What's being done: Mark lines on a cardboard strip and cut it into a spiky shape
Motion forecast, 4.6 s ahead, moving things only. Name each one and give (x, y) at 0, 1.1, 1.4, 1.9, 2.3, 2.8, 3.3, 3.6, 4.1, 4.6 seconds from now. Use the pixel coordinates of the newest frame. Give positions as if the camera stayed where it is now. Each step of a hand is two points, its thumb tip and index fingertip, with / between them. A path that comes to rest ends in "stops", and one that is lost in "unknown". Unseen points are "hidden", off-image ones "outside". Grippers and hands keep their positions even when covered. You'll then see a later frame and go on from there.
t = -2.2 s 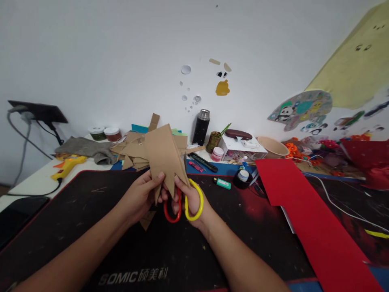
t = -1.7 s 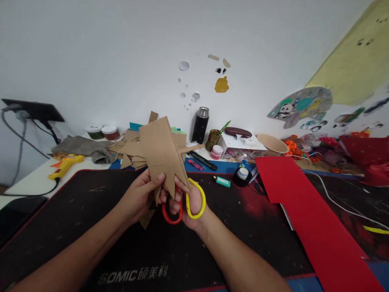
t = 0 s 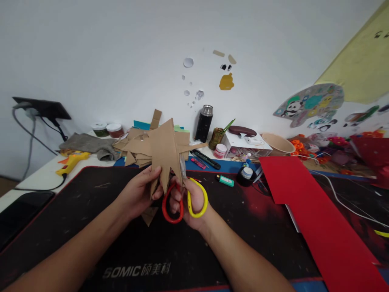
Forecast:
spiky brown cardboard strip: (165, 152) (171, 157) (171, 157) (171, 156) (139, 142) (134, 165) (155, 150) (149, 152) (105, 137) (106, 133)
scissors with red and yellow handles: (184, 191) (189, 189) (190, 190) (190, 189) (186, 186) (184, 189) (196, 179) (193, 181) (172, 198) (158, 217)
left hand: (167, 169)/(169, 177) (172, 173)/(171, 182) (171, 173)/(172, 180) (171, 173)/(172, 179) (154, 162)/(163, 158) (162, 178)/(165, 175) (141, 146)/(159, 154) (157, 160)/(155, 161) (118, 139)/(106, 149) (106, 136)/(102, 138)
right hand: (176, 177)/(172, 184) (176, 173)/(176, 179) (175, 175)/(177, 181) (175, 176)/(176, 182) (176, 172)/(171, 179) (173, 177)/(169, 186) (185, 167)/(187, 173) (182, 168)/(185, 174) (163, 186)/(154, 196) (149, 238)/(136, 219)

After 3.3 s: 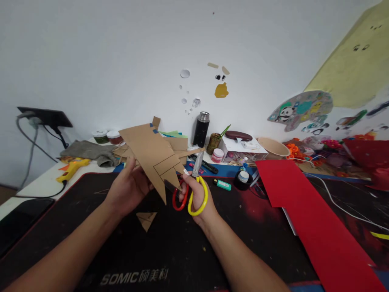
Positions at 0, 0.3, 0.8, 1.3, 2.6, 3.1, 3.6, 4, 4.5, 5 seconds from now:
spiky brown cardboard strip: (153, 156) (147, 158) (106, 144) (107, 141) (133, 151) (135, 152) (139, 153) (139, 154) stops
scissors with red and yellow handles: (193, 183) (191, 185) (170, 202) (156, 222) (158, 211) stops
left hand: (140, 153)/(158, 159) (155, 166)/(153, 167) (119, 147)/(107, 156) (106, 143)/(103, 146) (132, 152)/(135, 155) (132, 153)/(137, 153) (135, 154)/(141, 158) stops
right hand: (182, 172)/(185, 178) (179, 173)/(182, 179) (161, 190)/(152, 201) (147, 241)/(134, 225) (142, 216)/(142, 216) (143, 211)/(145, 217) (140, 210)/(152, 218) (139, 211)/(153, 217) (143, 214)/(151, 219) (141, 216)/(150, 220)

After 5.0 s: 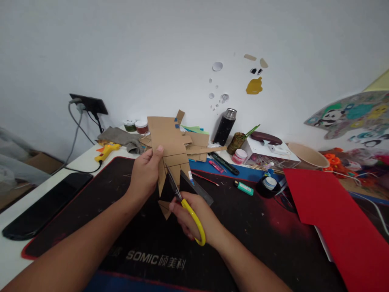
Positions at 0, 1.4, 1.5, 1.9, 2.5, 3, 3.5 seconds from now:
spiky brown cardboard strip: (167, 147) (163, 145) (164, 145) (153, 149) (163, 138) (157, 136) (149, 134)
scissors with red and yellow handles: (182, 203) (202, 186) (203, 185) (202, 192) (201, 188) (192, 195) (182, 203)
left hand: (166, 145)/(167, 151) (167, 151)/(162, 150) (169, 152)/(164, 151) (168, 151)/(179, 142) (164, 144)/(162, 144) (158, 142)/(155, 142) (150, 138)/(146, 142)
right hand: (164, 204)/(171, 210) (187, 177)/(188, 183) (189, 175)/(191, 184) (193, 180)/(189, 192) (192, 176)/(185, 185) (193, 181)/(174, 190) (176, 208)/(162, 203)

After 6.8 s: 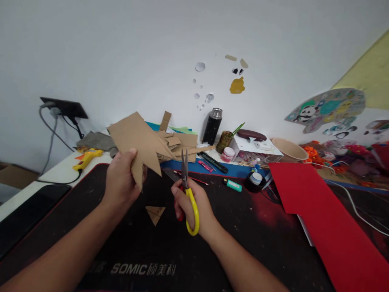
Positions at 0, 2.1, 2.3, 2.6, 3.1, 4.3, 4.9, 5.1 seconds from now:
spiky brown cardboard strip: (140, 144) (174, 165) (171, 163) (150, 149) (147, 145) (149, 141) (157, 144) (155, 142)
scissors with red and yellow handles: (187, 192) (197, 188) (197, 188) (193, 187) (192, 188) (174, 204) stops
right hand: (169, 188)/(173, 191) (180, 178)/(184, 183) (179, 178)/(184, 184) (178, 179)/(183, 185) (178, 179)/(182, 187) (152, 206)/(162, 212) (154, 203)/(164, 209) (154, 202)/(164, 209)

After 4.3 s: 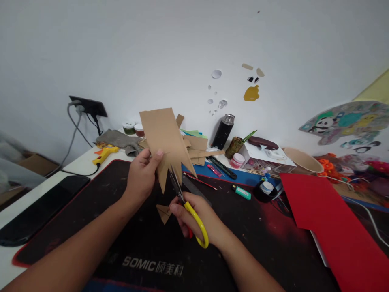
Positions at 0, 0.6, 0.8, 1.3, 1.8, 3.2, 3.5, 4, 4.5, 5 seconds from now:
spiky brown cardboard strip: (165, 142) (173, 145) (172, 144) (171, 144) (171, 145) (160, 144) (162, 146) (162, 147) (153, 140) (156, 139)
left hand: (164, 149)/(164, 149) (171, 155)/(169, 163) (172, 155)/(168, 164) (171, 156)/(169, 163) (173, 156)/(170, 162) (171, 156)/(162, 158) (172, 157)/(163, 159) (172, 158)/(164, 161) (160, 147)/(154, 151) (159, 147)/(156, 145)

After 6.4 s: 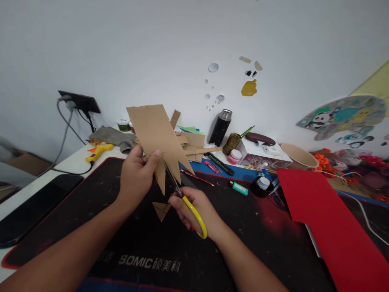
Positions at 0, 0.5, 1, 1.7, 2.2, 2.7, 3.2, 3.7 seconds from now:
spiky brown cardboard strip: (157, 140) (159, 141) (159, 142) (160, 143) (159, 141) (135, 130) (141, 133) (148, 137)
scissors with red and yellow handles: (183, 199) (184, 199) (183, 199) (182, 201) (181, 200) (175, 205) (176, 203) (178, 201)
left hand: (161, 150)/(157, 148) (162, 151)/(159, 148) (163, 151)/(159, 147) (163, 152)/(160, 147) (162, 150)/(160, 147) (140, 137)/(136, 139) (147, 141)/(143, 143) (155, 147)/(151, 147)
right hand: (164, 198)/(172, 205) (164, 197)/(174, 207) (163, 199)/(174, 207) (164, 203)/(173, 208) (165, 203)/(171, 209) (161, 210)/(167, 215) (158, 209)/(166, 212) (160, 204)/(167, 208)

